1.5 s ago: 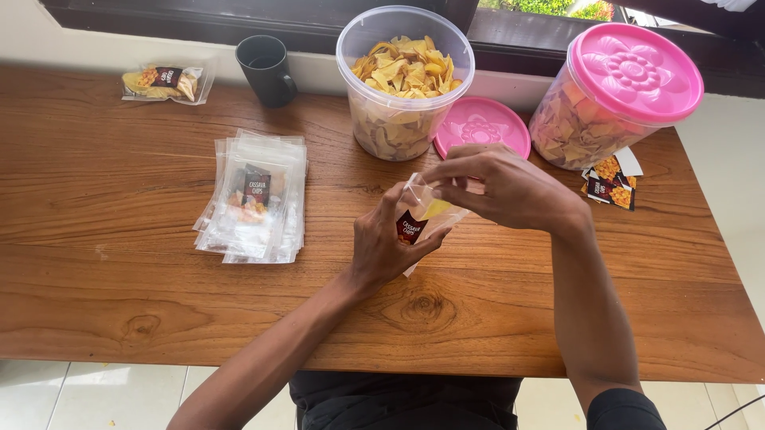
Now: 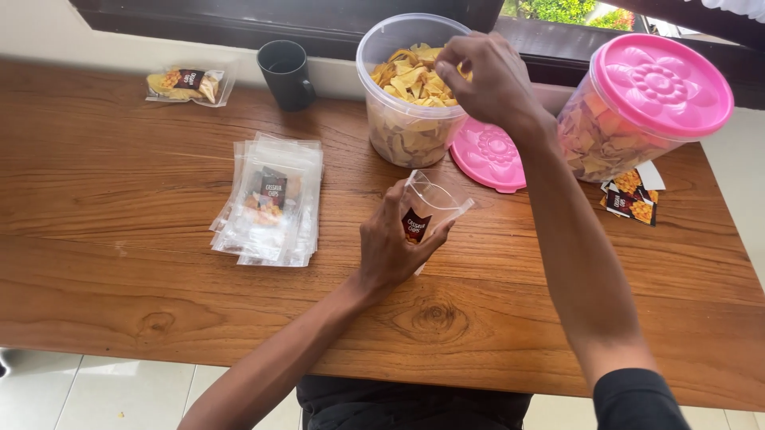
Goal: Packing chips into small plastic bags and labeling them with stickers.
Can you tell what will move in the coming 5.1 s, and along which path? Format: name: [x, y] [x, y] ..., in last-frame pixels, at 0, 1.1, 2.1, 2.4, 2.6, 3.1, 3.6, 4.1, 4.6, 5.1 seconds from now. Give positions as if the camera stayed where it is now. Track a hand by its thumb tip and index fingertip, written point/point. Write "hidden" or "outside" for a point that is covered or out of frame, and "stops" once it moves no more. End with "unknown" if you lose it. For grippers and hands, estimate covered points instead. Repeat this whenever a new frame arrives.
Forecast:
large flat yellow chip: hidden hidden [428, 68] [467, 177] [461, 189] [450, 176] [421, 234] hidden hidden hidden
left hand: [450, 224]/[408, 182] [455, 231]/[414, 187] [450, 224]/[407, 179] [455, 229]/[411, 183] [455, 235]/[416, 183] [452, 234]/[407, 184] [451, 230]/[406, 183] [450, 235]/[424, 182] [440, 227]/[399, 174] [444, 224]/[396, 176]
right hand: [437, 67]/[437, 74] [409, 92]/[399, 81] [438, 65]/[440, 69] [469, 171]/[467, 172] [456, 182]/[461, 185] [425, 197]/[426, 177] [440, 199]/[431, 190] [418, 257]/[433, 244] [447, 68]/[450, 68] [421, 97]/[426, 83]

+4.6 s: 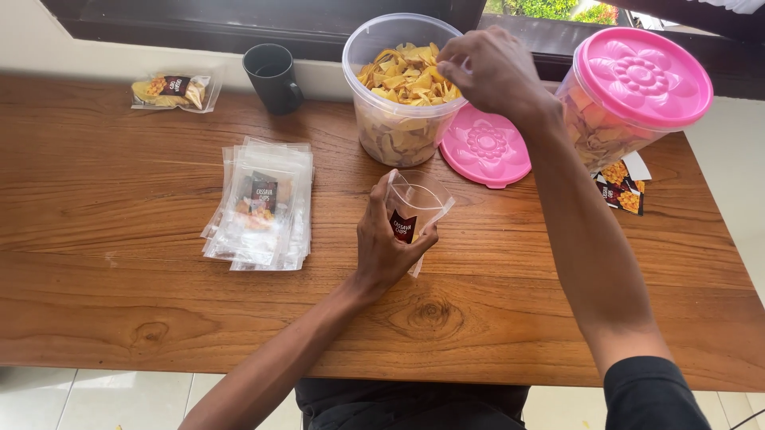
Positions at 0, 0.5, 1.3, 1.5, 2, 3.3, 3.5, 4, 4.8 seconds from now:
small bunch of yellow chips: hidden hidden hidden hidden hidden [437, 79] [439, 72] [440, 87] [433, 173]
right hand: [436, 67]/[438, 67] [410, 96]/[414, 82] [425, 102]/[424, 88] [432, 100]/[421, 80] [442, 85]/[435, 86] [433, 83]/[434, 81] [435, 69]/[438, 65] [440, 89]/[440, 85] [430, 171]/[435, 166]

